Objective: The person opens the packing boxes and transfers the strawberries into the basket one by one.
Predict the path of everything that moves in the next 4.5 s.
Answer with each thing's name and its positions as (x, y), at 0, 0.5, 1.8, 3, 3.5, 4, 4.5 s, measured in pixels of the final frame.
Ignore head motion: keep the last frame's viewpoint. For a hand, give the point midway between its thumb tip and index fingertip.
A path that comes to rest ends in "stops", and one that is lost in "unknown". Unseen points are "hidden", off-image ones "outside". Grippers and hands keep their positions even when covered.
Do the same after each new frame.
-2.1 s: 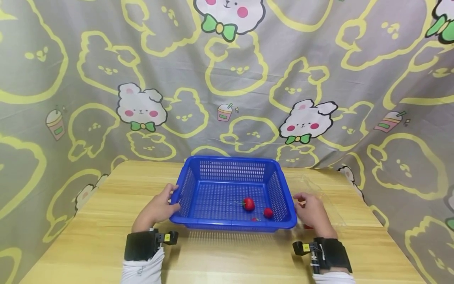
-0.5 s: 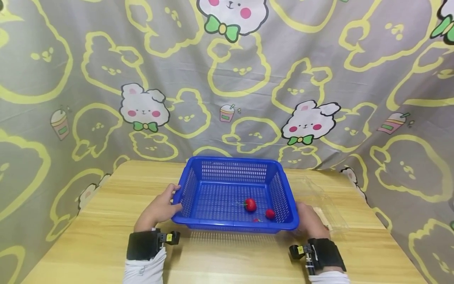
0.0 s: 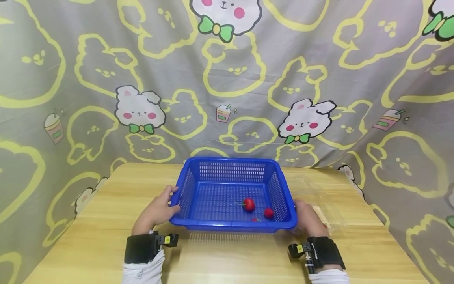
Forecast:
right hand: (287, 216) (287, 215) (288, 213) (290, 212) (290, 211) stops

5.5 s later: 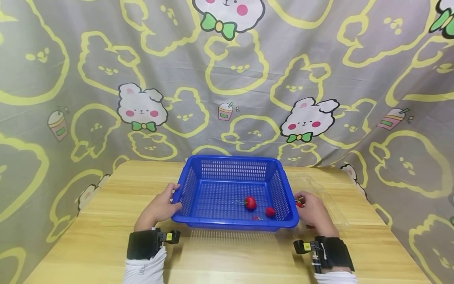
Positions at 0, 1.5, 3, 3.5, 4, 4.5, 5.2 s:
right hand: (294, 205) (296, 202) (297, 201) (298, 199) stops

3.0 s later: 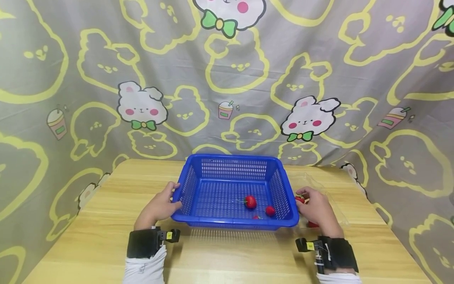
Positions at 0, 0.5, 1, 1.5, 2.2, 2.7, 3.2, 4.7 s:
red strawberry: (301, 199) (301, 199) (302, 198) (303, 198) (302, 197) (301, 196) (298, 196) (281, 196)
right hand: (297, 200) (298, 198) (300, 197) (300, 196) (299, 195) (298, 194) (296, 194) (279, 197)

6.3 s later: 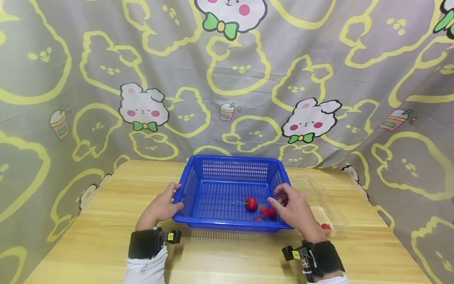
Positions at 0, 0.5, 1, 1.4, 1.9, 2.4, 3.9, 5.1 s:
right hand: (273, 199) (289, 195) (304, 196) (304, 199) (302, 203) (299, 210) (297, 212) (298, 207)

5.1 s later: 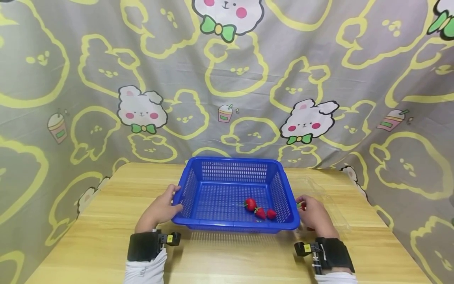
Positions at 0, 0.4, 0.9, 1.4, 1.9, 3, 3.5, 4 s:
red strawberry: (302, 205) (303, 204) (303, 203) (304, 202) (304, 201) (303, 197) (298, 196) (288, 197)
right hand: (297, 207) (297, 206) (298, 205) (299, 203) (299, 202) (298, 197) (294, 195) (284, 196)

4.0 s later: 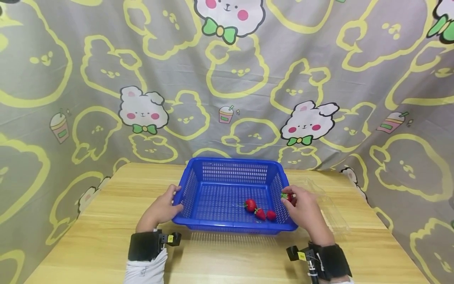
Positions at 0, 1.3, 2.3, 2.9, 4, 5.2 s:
red strawberry: (288, 198) (270, 217) hidden hidden hidden hidden
right hand: (284, 197) (268, 204) (300, 200) (310, 217) (314, 222) (308, 223)

